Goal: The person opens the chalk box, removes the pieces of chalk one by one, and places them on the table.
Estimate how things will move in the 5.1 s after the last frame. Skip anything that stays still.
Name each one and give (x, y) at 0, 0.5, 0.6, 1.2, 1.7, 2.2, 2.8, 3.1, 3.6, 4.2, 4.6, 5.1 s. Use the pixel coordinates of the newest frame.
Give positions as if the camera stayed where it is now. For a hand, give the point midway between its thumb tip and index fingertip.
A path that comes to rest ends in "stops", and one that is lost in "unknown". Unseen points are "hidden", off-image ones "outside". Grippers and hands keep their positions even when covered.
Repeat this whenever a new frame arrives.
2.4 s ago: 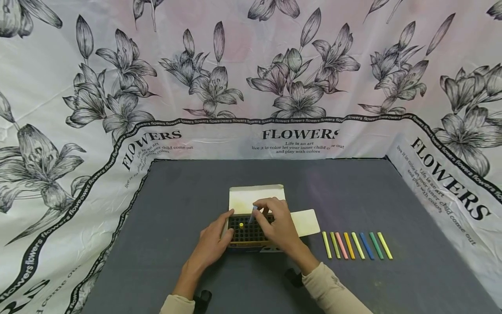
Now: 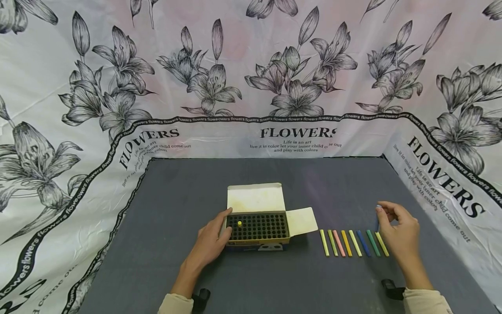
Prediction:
light blue chalk stick: (379, 218) (388, 230) (388, 232) (389, 243) stops
right hand: (379, 206) (387, 218) (386, 221) (384, 227) (385, 225) (352, 197) (281, 209) (262, 214) (248, 220) (242, 225) (241, 221) (244, 213)

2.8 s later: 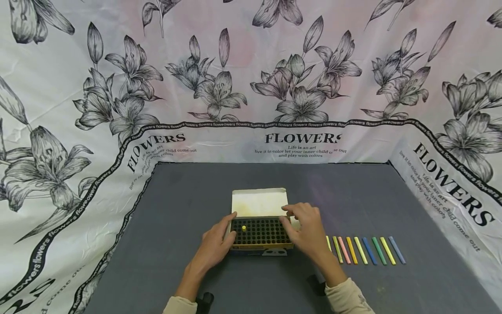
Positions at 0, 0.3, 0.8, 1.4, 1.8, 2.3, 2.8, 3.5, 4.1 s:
yellow chalk stick: (244, 229) (244, 229) (244, 229) (243, 229) (243, 227) (246, 224) (255, 221) (290, 218) (327, 222)
right hand: (285, 213) (266, 218) (252, 224) (246, 229) (245, 225) (249, 217) (259, 212) (293, 206) (332, 208)

